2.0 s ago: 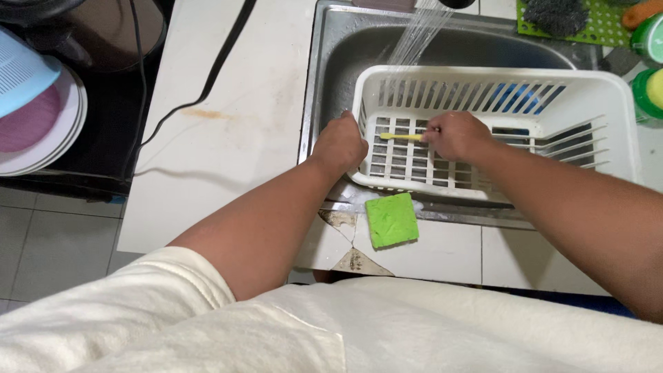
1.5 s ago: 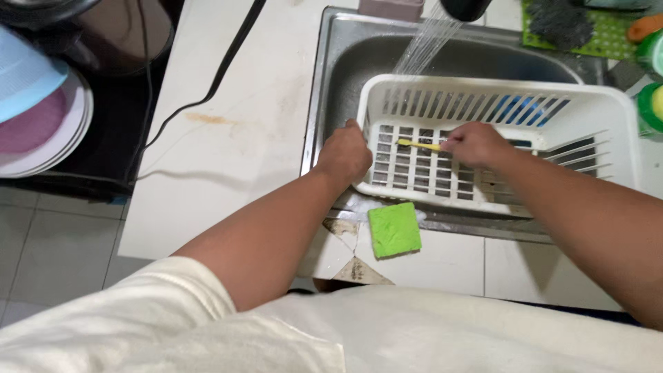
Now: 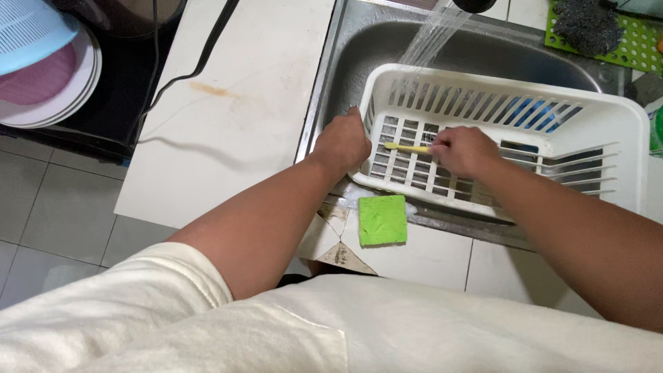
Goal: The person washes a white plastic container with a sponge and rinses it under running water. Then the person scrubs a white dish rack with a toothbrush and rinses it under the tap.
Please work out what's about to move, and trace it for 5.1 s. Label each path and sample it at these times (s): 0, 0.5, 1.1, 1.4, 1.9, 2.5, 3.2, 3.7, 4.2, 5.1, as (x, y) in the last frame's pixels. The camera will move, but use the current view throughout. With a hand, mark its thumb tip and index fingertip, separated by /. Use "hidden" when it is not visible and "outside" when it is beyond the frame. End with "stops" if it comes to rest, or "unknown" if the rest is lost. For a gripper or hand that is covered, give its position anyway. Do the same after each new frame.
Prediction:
yellow toothbrush: (413, 148) (424, 166) (423, 153) (415, 154) (422, 158) (433, 163) (423, 170) (416, 165) (422, 168) (415, 175)
right hand: (438, 154)/(441, 155) (433, 162)/(437, 165) (438, 154)/(443, 157) (433, 153)/(438, 156) (436, 157)/(444, 164) (438, 167)/(445, 172) (435, 171)/(440, 173) (432, 170)/(439, 176) (435, 170)/(443, 175) (439, 177)/(444, 181)

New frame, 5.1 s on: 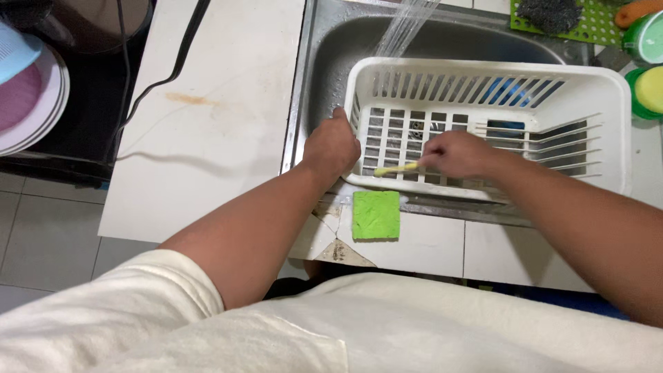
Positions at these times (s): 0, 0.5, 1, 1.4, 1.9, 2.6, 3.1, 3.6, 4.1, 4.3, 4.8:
white plastic dish rack: (485, 128) (484, 125) (457, 102) (469, 116) (469, 116) (462, 133) (484, 137) (478, 137) (473, 131) (468, 132) (469, 127)
yellow toothbrush: (403, 168) (413, 171) (421, 123) (434, 135) (452, 171) (494, 157) (398, 161) (400, 166) (409, 174) (408, 170) (421, 172)
left hand: (350, 139)/(338, 121) (349, 135)/(339, 117) (356, 83)/(345, 75) outside outside (359, 124)/(345, 117) (368, 145)/(368, 125) (360, 147)/(360, 128) (357, 142)/(354, 122) stops
right hand: (427, 168)/(432, 171) (433, 164)/(434, 167) (449, 132)/(448, 137) (448, 158)/(450, 160) (470, 188)/(468, 191) (497, 173)/(499, 173) (425, 171)/(413, 164) (428, 167)/(420, 164) (425, 173)/(416, 171) (424, 174)/(414, 173) (438, 173)/(429, 171)

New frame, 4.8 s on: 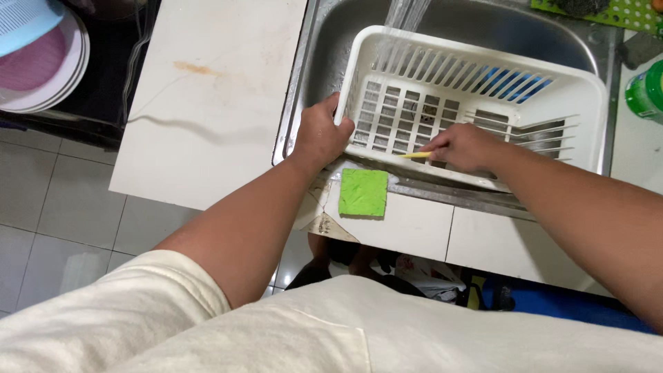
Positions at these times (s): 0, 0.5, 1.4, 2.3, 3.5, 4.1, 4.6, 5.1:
white plastic dish rack: (470, 108) (472, 105) (472, 110) (471, 116) (475, 116) (472, 112) (474, 114) (452, 115)
yellow toothbrush: (418, 154) (416, 150) (420, 153) (423, 144) (423, 134) (417, 127) (430, 127) (433, 137)
left hand: (346, 119)/(348, 98) (348, 117)/(350, 96) (344, 118)/(344, 95) (346, 121)/(344, 95) (347, 123)/(343, 97) (349, 121)/(347, 98) (343, 118)/(334, 100) outside
right hand: (436, 155)/(427, 153) (432, 155)/(426, 151) (434, 156)/(428, 153) (434, 147)/(429, 144) (436, 137)/(435, 133) (437, 140)/(434, 133) (439, 139)/(438, 134) (445, 149)/(442, 142)

